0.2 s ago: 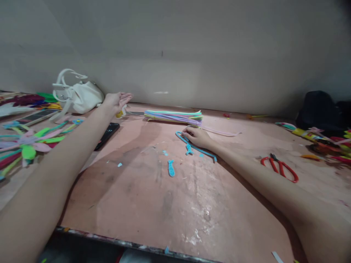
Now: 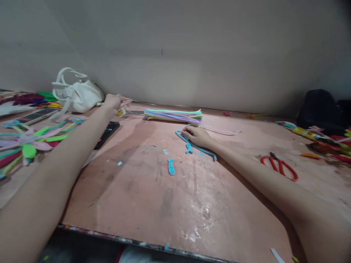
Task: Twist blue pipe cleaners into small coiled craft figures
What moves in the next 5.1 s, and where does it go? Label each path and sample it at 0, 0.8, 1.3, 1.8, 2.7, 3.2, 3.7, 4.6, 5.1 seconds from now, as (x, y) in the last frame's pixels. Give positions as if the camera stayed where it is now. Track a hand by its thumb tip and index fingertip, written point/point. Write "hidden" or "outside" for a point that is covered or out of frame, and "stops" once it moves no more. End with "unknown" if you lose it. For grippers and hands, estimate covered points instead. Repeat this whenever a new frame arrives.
thin silver wire: hidden hidden hidden (163, 78) (176, 81) hidden hidden hidden hidden
left hand: (127, 91)/(127, 91) (131, 97)/(130, 97) (132, 98)/(130, 96) (143, 71)/(122, 63) (148, 70)/(151, 80) (154, 75)/(157, 84) (150, 66)/(157, 79) (159, 113)/(156, 115) (166, 120)/(166, 120)
right hand: (182, 132)/(181, 135) (181, 132)/(180, 134) (181, 132)/(181, 134) (180, 102)/(177, 109) (207, 64)/(198, 73) (211, 62)/(204, 81) (213, 64)/(207, 80) (210, 85)/(205, 91) (205, 89)/(202, 96)

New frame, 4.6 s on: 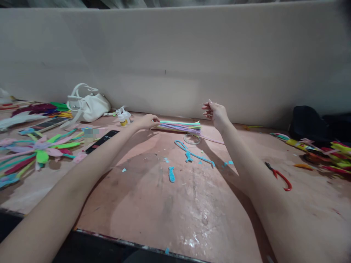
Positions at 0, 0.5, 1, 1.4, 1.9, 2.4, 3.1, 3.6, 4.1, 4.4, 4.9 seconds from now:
thin silver wire: hidden hidden (189, 120) (190, 119) (191, 112) (192, 105) (194, 107) (185, 129) (174, 157) stops
left hand: (162, 124)/(159, 125) (167, 130)/(167, 130) (182, 121)/(178, 124) (181, 118)/(181, 121) (164, 118)/(163, 118) (157, 106)/(155, 106) (153, 110)/(152, 108) (151, 130)/(153, 129) (172, 142)/(171, 142) (175, 154)/(173, 151) unknown
right hand: (208, 101)/(203, 105) (203, 104)/(201, 110) (196, 103)/(195, 108) (206, 92)/(203, 102) (205, 92)/(204, 101) (200, 102)/(198, 105) (198, 104)/(195, 107) (194, 126)/(197, 128) (195, 141)/(197, 146) (206, 135)/(204, 137) unknown

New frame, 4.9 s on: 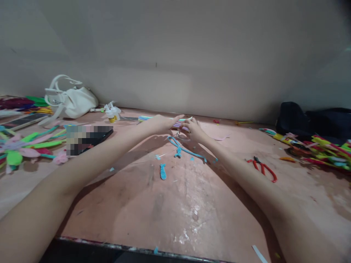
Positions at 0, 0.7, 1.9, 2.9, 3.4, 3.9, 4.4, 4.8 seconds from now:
long blue pipe cleaner: (185, 150) (185, 150) (185, 150) (185, 150) (185, 150) (185, 150) (174, 141) (186, 140)

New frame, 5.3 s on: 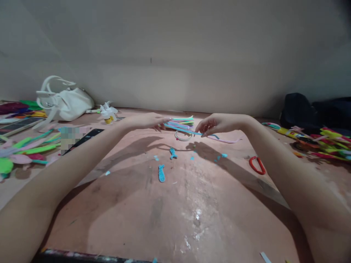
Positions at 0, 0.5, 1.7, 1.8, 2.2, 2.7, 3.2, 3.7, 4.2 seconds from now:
long blue pipe cleaner: (185, 131) (193, 147) (169, 124) (169, 125) (181, 124) (176, 133) (185, 123) (182, 136) (180, 139)
left hand: (171, 123)/(168, 128) (183, 133)/(178, 140) (188, 104)/(176, 109) (187, 103)/(177, 108) (180, 104)/(178, 103) (185, 127)/(184, 114) (179, 132)/(187, 125) (181, 141)/(180, 142) (179, 143)/(179, 144)
right hand: (201, 138)/(195, 136) (175, 131)/(175, 137) (173, 110)/(171, 120) (172, 111)/(169, 118) (176, 109)/(173, 115) (175, 109)/(172, 117) (178, 122)/(185, 136) (176, 135)/(187, 151) (174, 135)/(182, 152)

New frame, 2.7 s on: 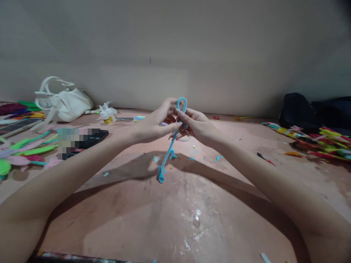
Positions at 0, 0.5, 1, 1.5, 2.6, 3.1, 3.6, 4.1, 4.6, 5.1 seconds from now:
long blue pipe cleaner: (175, 134) (185, 123) (182, 137) (180, 140) (185, 140) (176, 150) (174, 164) (173, 165) (175, 142) (168, 138)
left hand: (184, 127)/(183, 114) (178, 132)/(186, 125) (180, 141)/(179, 142) (178, 143)/(179, 144) (182, 144)/(185, 149) (185, 153)/(184, 159) (184, 164)/(174, 174) (183, 168)/(171, 178) (178, 156)/(173, 139) (179, 158)/(180, 158)
right hand: (174, 109)/(171, 117) (177, 123)/(184, 136) (176, 135)/(187, 151) (173, 135)/(182, 152) (180, 136)/(185, 141) (178, 142)/(184, 154) (179, 157)/(183, 167) (179, 170)/(183, 167) (180, 147)/(186, 161) (180, 148)/(188, 163)

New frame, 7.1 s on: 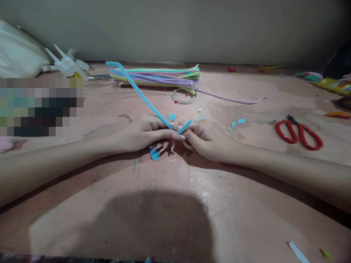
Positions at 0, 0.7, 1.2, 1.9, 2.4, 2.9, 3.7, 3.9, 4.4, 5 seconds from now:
long blue pipe cleaner: (151, 105) (153, 108) (157, 99) (147, 95) (145, 127) (147, 154) (165, 136) (162, 134) (157, 177) (147, 155)
left hand: (188, 139)/(171, 151) (193, 141)/(182, 151) (188, 134)/(176, 137) (190, 123)/(175, 138) (193, 136)/(178, 141) (173, 129)/(176, 119) (177, 126)/(176, 115) (180, 125)/(176, 116) (184, 114)/(172, 118) (179, 104)/(164, 108)
right hand: (178, 130)/(188, 146) (172, 128)/(190, 146) (169, 122)/(191, 143) (176, 99)/(187, 140) (174, 107)/(190, 136) (170, 114)/(189, 133) (167, 123)/(174, 133) (165, 124)/(168, 133) (169, 119)/(167, 126) (164, 125)/(164, 129)

